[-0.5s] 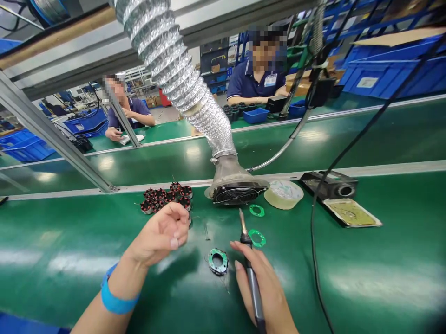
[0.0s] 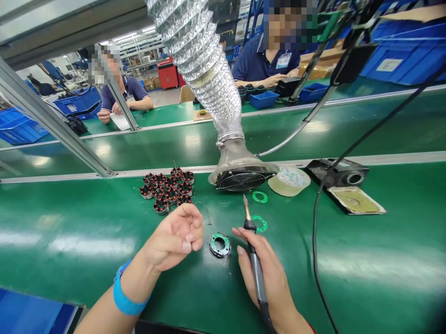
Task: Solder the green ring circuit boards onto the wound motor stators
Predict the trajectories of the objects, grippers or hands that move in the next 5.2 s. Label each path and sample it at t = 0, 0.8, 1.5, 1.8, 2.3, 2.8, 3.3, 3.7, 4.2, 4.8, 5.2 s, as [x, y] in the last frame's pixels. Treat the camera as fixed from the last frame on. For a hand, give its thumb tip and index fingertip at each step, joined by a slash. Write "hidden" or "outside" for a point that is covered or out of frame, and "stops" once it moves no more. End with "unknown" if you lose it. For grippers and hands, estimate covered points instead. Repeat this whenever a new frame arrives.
soldering iron: [254, 255] [247, 254] [236, 256] [233, 262] [265, 267] [271, 275] [239, 255] [236, 264] [248, 269] [275, 277] [274, 278]
left hand: [195, 249]/[195, 216] [215, 252]/[212, 259] [213, 237]/[212, 242] [213, 238]/[213, 243] [205, 236]/[206, 242] [206, 236]/[207, 240] [210, 241]/[212, 240] [214, 242]/[215, 246] [211, 238]/[209, 246] stops
right hand: [240, 247]/[236, 230] [230, 247]/[230, 225] [227, 253]/[219, 230] [225, 257]/[215, 234] [244, 254]/[240, 236] [251, 262]/[244, 246] [225, 247]/[220, 227] [223, 256]/[216, 236] [233, 252]/[225, 233] [254, 268]/[245, 255] [253, 267]/[244, 256]

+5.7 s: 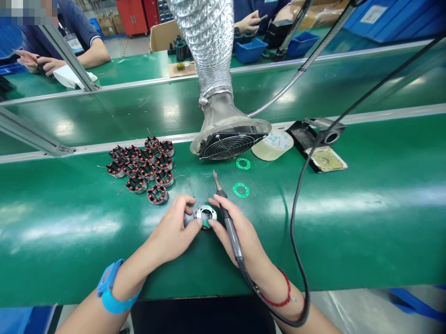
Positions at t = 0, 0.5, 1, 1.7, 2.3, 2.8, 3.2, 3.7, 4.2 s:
soldering iron: [231, 229] [229, 236] [229, 227] [235, 226] [254, 229] [262, 224] [264, 221] [281, 206] [237, 206]
motor stator with green ring board: [205, 217] [203, 217] [216, 213] [223, 216] [244, 227] [157, 124] [145, 128] [116, 138] [116, 138]
copper-wound motor stator: [157, 195] [157, 195] [157, 195] [157, 195] [157, 195] [157, 195] [157, 195] [166, 204] [191, 225]
green ring circuit board: [241, 190] [241, 190] [241, 190] [241, 190] [241, 190] [241, 190] [241, 190] [241, 190] [226, 199]
left hand: [199, 221]/[200, 210] [207, 226]/[209, 209] [205, 230]/[206, 204] [211, 225]/[211, 197] [217, 229]/[221, 206] [164, 133]/[156, 120] [160, 121]/[153, 111] [177, 221]/[173, 210] [191, 236]/[192, 210]
right hand: [211, 219]/[212, 197] [213, 219]/[211, 203] [210, 216]/[215, 196] [218, 216]/[222, 194] [228, 213]/[229, 196] [244, 213]/[247, 196] [247, 207]/[248, 190] [261, 196]/[267, 180] [229, 206]/[224, 189]

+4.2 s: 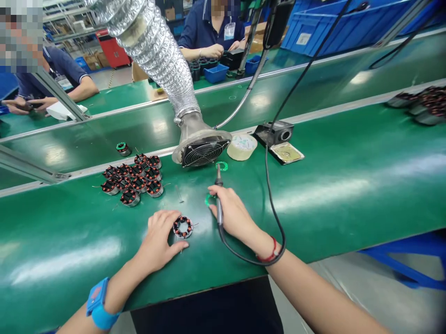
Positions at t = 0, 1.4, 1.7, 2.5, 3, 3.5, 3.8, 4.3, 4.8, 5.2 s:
soldering iron: [220, 204] [235, 235] [231, 226] [252, 233] [251, 230] [246, 238] [248, 238] [250, 236] [247, 241] [248, 240]
copper-wound motor stator: [183, 227] [208, 262] [196, 252] [188, 216] stops
green ring circuit board: [210, 199] [202, 210] [205, 210] stops
left hand: [184, 238]/[182, 214] [196, 268]/[210, 269] [191, 256]/[199, 237] [189, 225]/[192, 206] [186, 220]/[197, 209] stops
right hand: [214, 205]/[207, 191] [207, 240]/[204, 219] [212, 220]/[207, 205] [232, 226]/[228, 218] [233, 225]/[228, 219] [231, 230]/[225, 225] [232, 231]/[225, 225] [234, 231]/[229, 222] [231, 233]/[226, 228] [233, 233]/[228, 228]

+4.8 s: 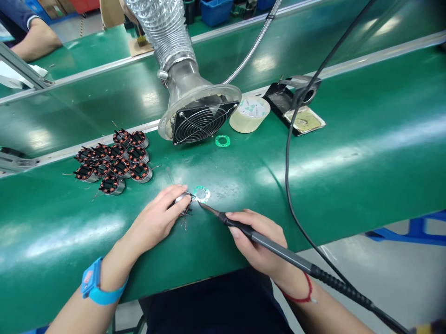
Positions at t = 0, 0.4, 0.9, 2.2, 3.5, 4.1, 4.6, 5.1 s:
soldering iron: [254, 236] [255, 234] [275, 150] [219, 224] [219, 229] [223, 221] [214, 218] [216, 224]
copper-wound motor stator: [183, 204] [182, 204] [182, 204] [192, 214] [193, 213] [194, 210] [190, 210] [188, 211]
green ring circuit board: [201, 194] [201, 194] [201, 194] [204, 212] [195, 208] [195, 207] [190, 209] [189, 210]
left hand: [178, 209]/[192, 199] [178, 209]/[191, 200] [178, 209]/[189, 200] [191, 223]/[191, 206] [201, 218]/[195, 200] [198, 214]/[195, 193] [189, 214]/[195, 196] [190, 216]/[195, 199]
right hand: [234, 225]/[227, 220] [236, 225]/[230, 219] [266, 144]/[262, 127] [199, 223]/[198, 199] [208, 219]/[198, 196] [210, 214]/[206, 194] [204, 212]/[198, 195] [203, 214]/[196, 201]

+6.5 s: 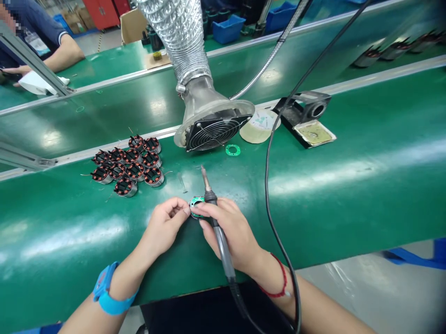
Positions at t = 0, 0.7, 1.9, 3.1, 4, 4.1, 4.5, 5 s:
soldering iron: [220, 234] [257, 230] [216, 228] [257, 240] [214, 229] [215, 234] [227, 240] [258, 242]
green ring circuit board: [198, 206] [200, 206] [199, 213] [199, 211] [198, 215] [198, 217] [197, 214] [200, 213]
right hand: [205, 220]/[195, 207] [235, 225]/[223, 216] [201, 225]/[192, 206] [233, 232]/[223, 221] [196, 226]/[192, 200] [198, 229]/[190, 208] [210, 223]/[199, 205] [235, 233]/[221, 225]

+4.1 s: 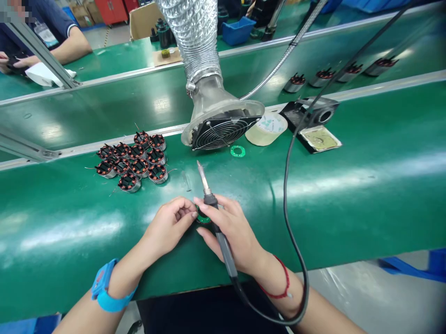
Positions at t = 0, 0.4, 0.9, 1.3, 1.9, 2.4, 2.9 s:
soldering iron: [220, 232] [232, 238] [265, 241] [265, 244] [231, 225] [230, 232] [230, 223]
copper-wound motor stator: [203, 216] [202, 213] [204, 213] [203, 213] [200, 213] [202, 214] [209, 204]
green ring circuit board: [203, 215] [202, 212] [204, 212] [203, 212] [202, 212] [204, 210] [209, 202]
left hand: [196, 212]/[196, 216] [192, 210]/[191, 217] [189, 212]/[189, 216] [188, 211]/[189, 216] [201, 225]/[199, 202] [209, 221]/[210, 201] [200, 223]/[206, 199]
right hand: [202, 227]/[196, 205] [215, 221]/[206, 202] [242, 232]/[228, 223] [243, 234]/[228, 224] [211, 214]/[210, 192] [213, 214]/[210, 199] [210, 211]/[213, 192]

